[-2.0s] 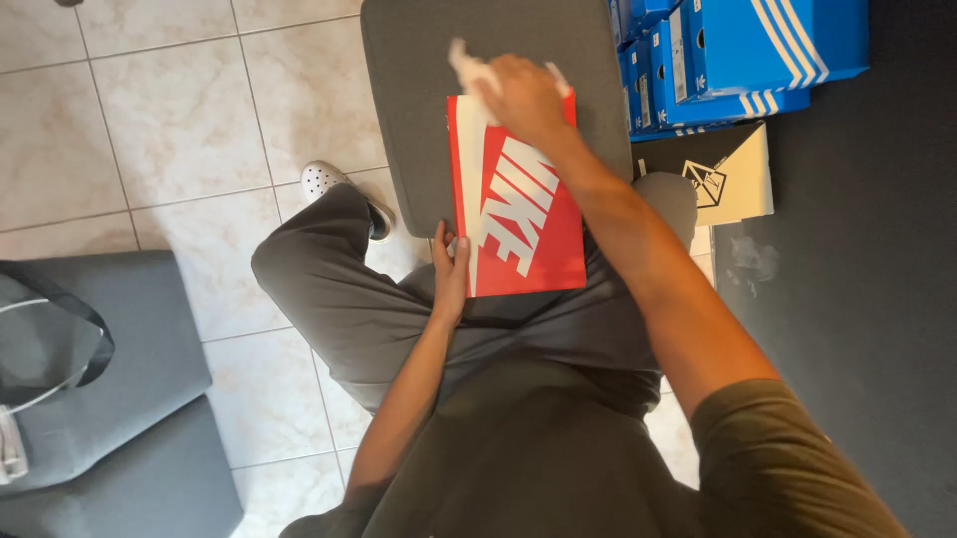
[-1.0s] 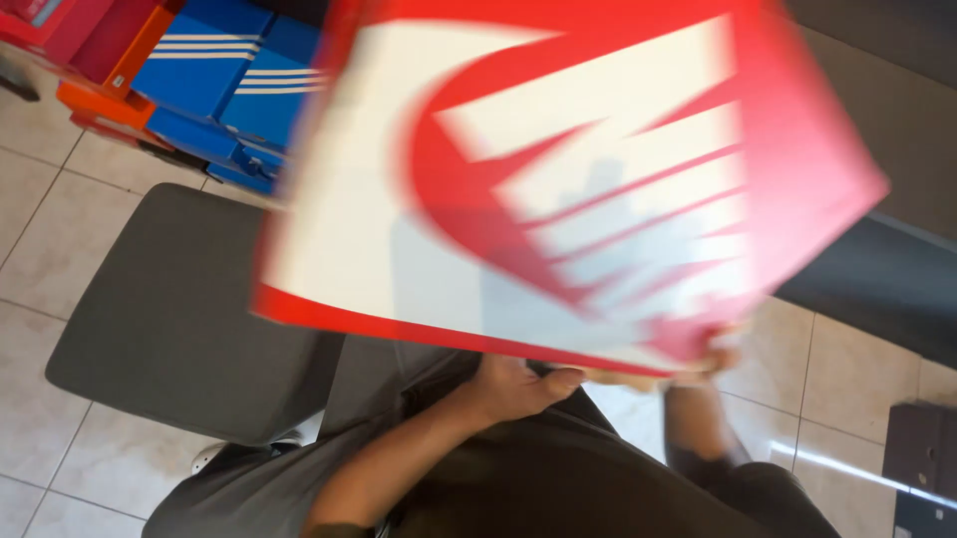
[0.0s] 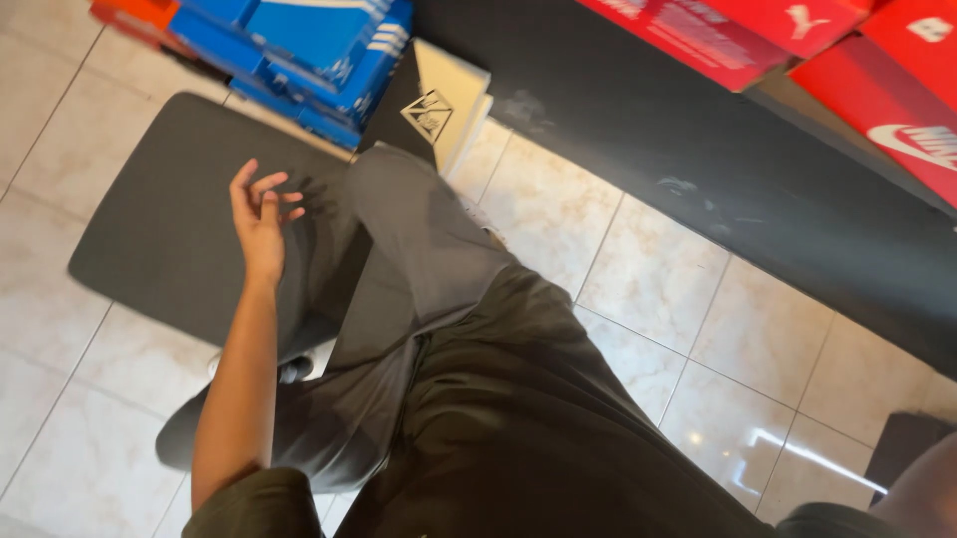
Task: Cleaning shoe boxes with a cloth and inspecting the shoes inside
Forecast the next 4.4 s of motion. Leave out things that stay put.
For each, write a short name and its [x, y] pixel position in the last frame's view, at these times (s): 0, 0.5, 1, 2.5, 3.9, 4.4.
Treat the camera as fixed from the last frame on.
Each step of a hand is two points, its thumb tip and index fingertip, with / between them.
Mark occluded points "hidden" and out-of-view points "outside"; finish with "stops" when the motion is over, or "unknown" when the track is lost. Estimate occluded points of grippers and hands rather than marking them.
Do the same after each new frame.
beige cleaning cloth: hidden hidden [449, 336] [465, 309] [277, 264] [283, 177]
blue Adidas shoe box: [321, 30] [321, 30] [321, 30] [342, 83] [200, 285] [229, 285]
left hand: [265, 194]/[250, 165] [303, 283]/[301, 269] [324, 279]/[322, 263] [362, 171]/[355, 158] [269, 318]/[294, 308] [292, 322]/[309, 318]
right hand: [750, 404]/[745, 417] [810, 277]/[834, 301] [454, 287]/[444, 292] [480, 274]/[450, 263] [318, 286]/[265, 259] [282, 228]/[253, 194]

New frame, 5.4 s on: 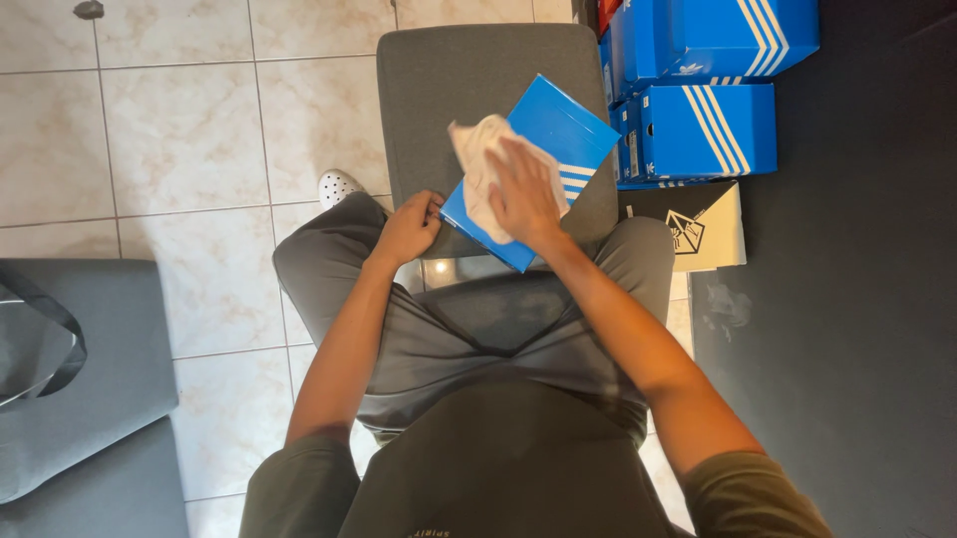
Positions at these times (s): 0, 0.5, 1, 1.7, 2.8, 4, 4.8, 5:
beige cleaning cloth: [501, 175] [539, 139] [566, 119] [517, 181] [534, 172] [595, 210] [540, 165] [532, 175]
blue Adidas shoe box: [531, 172] [524, 171] [520, 172] [529, 169] [529, 166] [537, 207] [498, 204] [496, 206]
left hand: [437, 217]/[441, 204] [440, 220]/[441, 210] [435, 218]/[441, 212] [438, 220]/[441, 212] [448, 222]/[433, 222] [457, 225]/[448, 232] [463, 220]/[446, 180] [459, 214]/[449, 180]
right hand: [493, 185]/[486, 153] [509, 164]/[516, 114] [539, 123]/[558, 83] [494, 210]/[499, 166] [510, 194]/[519, 148] [576, 185]/[596, 186] [542, 135]/[551, 146] [531, 154]/[567, 139]

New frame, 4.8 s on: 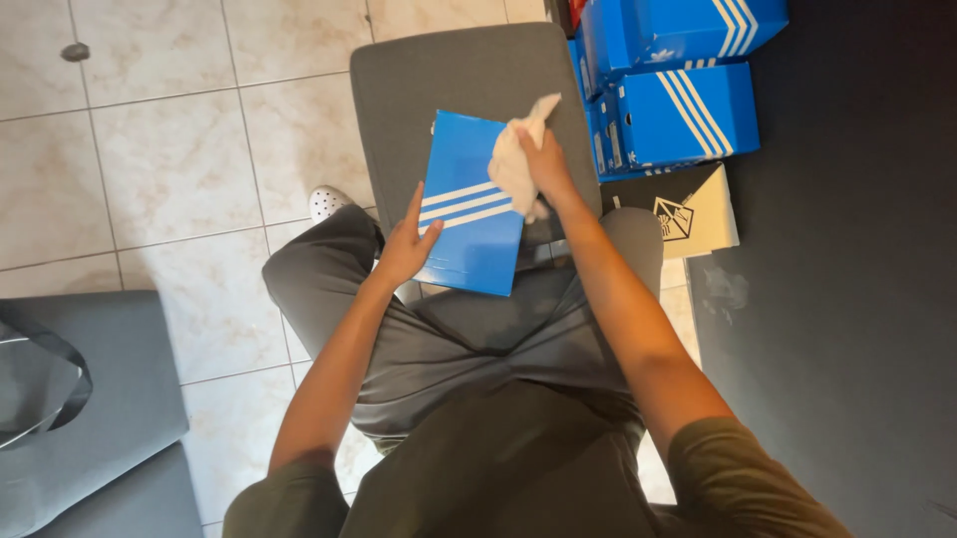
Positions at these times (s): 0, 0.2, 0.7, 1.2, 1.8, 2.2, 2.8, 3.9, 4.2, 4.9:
beige cleaning cloth: [517, 161] [508, 172] [445, 186] [538, 183] [476, 142] [555, 254] [508, 160] [558, 235] stops
blue Adidas shoe box: [476, 203] [474, 205] [478, 193] [475, 201] [484, 200] [489, 217] [489, 217] [491, 220] [490, 214] [487, 212]
left hand: [440, 221]/[421, 184] [436, 216]/[424, 183] [420, 201]/[420, 191] [423, 211]/[418, 197] [390, 195]/[393, 207] [447, 233]/[436, 231] [449, 229]/[425, 185] [457, 233]/[436, 198] [454, 233]/[433, 198] [450, 229]/[430, 193]
right hand: [514, 131]/[526, 142] [505, 151]/[539, 134] [422, 198]/[413, 158] [528, 178]/[541, 152] [455, 131]/[472, 128] [551, 217]/[567, 233] [514, 128]/[526, 121] unknown

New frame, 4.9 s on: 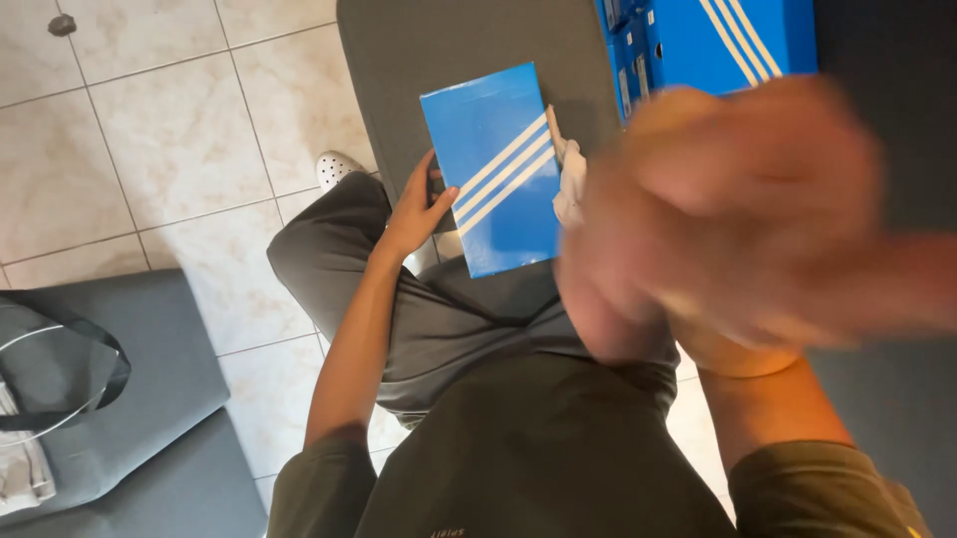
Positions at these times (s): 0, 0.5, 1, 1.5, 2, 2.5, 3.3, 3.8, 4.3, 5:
beige cleaning cloth: [568, 176] [568, 176] [573, 176] [437, 107] [555, 170] [540, 116] [462, 76] [589, 179] [482, 150] [549, 186]
blue Adidas shoe box: [495, 169] [495, 173] [500, 175] [500, 177] [500, 177] [493, 170] [496, 174] [508, 211] [508, 219] [506, 245]
left hand: [456, 190]/[434, 152] [457, 191]/[434, 156] [457, 189]/[435, 155] [445, 203]/[437, 172] [457, 194]/[438, 151] [455, 188]/[432, 148] [483, 256]/[440, 184] [438, 187]/[433, 173] [411, 179]/[391, 154] [449, 193]/[451, 180]

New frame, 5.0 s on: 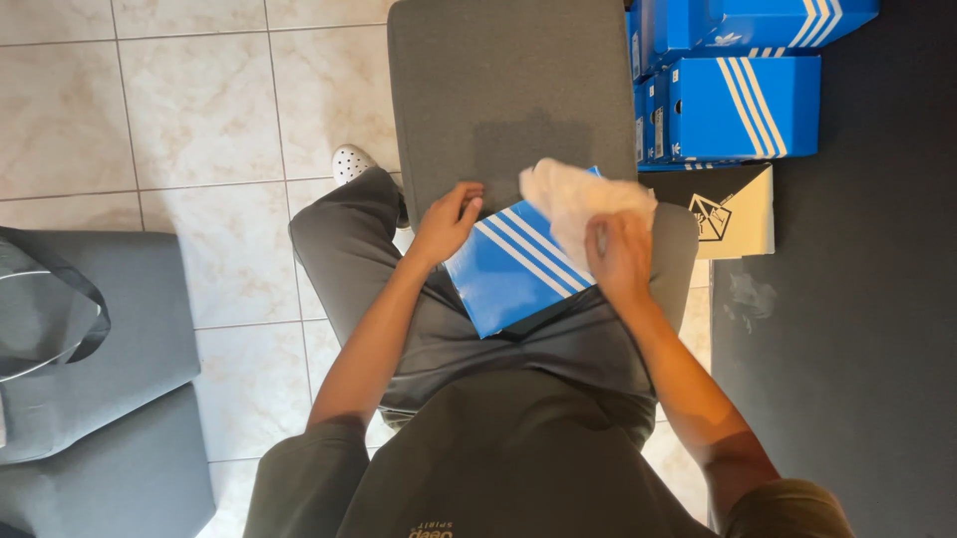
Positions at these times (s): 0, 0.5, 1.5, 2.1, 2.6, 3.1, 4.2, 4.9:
beige cleaning cloth: [583, 206] [542, 247] [551, 265] [398, 141] [437, 245] [458, 202] [578, 267] [607, 172]
blue Adidas shoe box: [526, 257] [546, 248] [527, 227] [487, 232] [488, 217] [481, 217] [509, 216] [517, 212]
left hand: [481, 197]/[483, 185] [482, 197]/[487, 184] [478, 276]/[477, 238] [393, 252]/[374, 217] [387, 247]/[379, 212] [377, 252]/[369, 216] [501, 270]/[509, 250] [473, 254]/[432, 228]
right hand: [585, 231]/[589, 227] [520, 292]/[527, 252] [544, 314]/[542, 302] [440, 162]/[427, 150] [424, 285]/[414, 282] [470, 239]/[464, 235] [568, 296]/[572, 265] [580, 173]/[597, 188]

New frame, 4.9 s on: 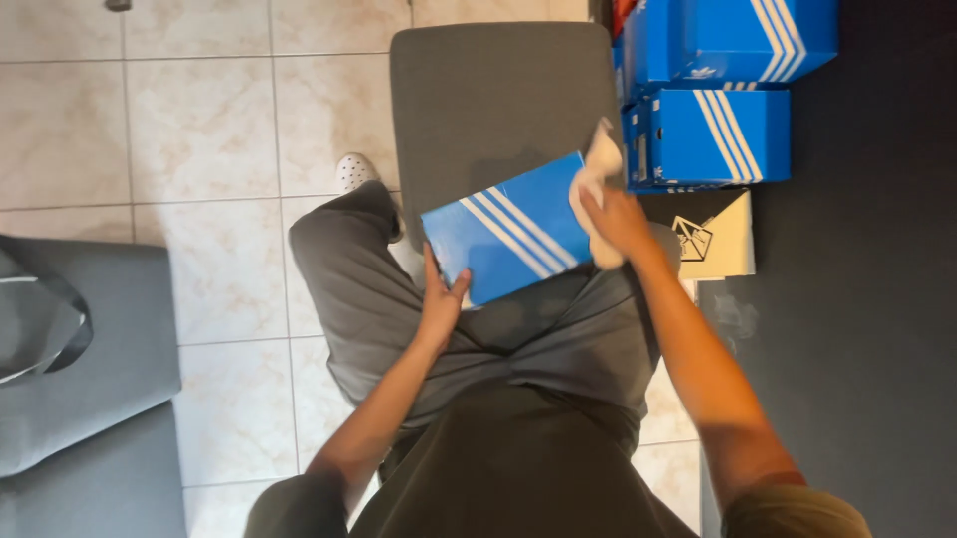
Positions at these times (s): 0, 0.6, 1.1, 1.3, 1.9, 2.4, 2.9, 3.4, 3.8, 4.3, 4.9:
beige cleaning cloth: [598, 191] [590, 178] [574, 201] [560, 153] [552, 157] [516, 139] [496, 252] [516, 211] [522, 164] [517, 238] [519, 229]
blue Adidas shoe box: [511, 229] [510, 196] [516, 225] [516, 228] [515, 213] [513, 220] [513, 220] [509, 215] [515, 220] [521, 208] [522, 206]
left hand: [469, 269]/[428, 243] [448, 184]/[416, 153] [496, 217]/[467, 192] [491, 215]/[467, 192] [465, 209]/[463, 197] [478, 215]/[462, 198] [448, 215]/[460, 211] [440, 209]/[469, 202] [435, 217]/[466, 203] [439, 208]/[466, 197] [439, 210]/[467, 200]
right hand: [572, 192]/[588, 207] [589, 166]/[595, 188] [575, 178]/[563, 188] [546, 180]/[557, 153] [502, 178]/[514, 146] [486, 166]/[487, 131] [472, 287]/[467, 252] [489, 243]/[491, 204] [496, 192]/[496, 157] [496, 272]/[498, 236] [494, 264]/[496, 226]

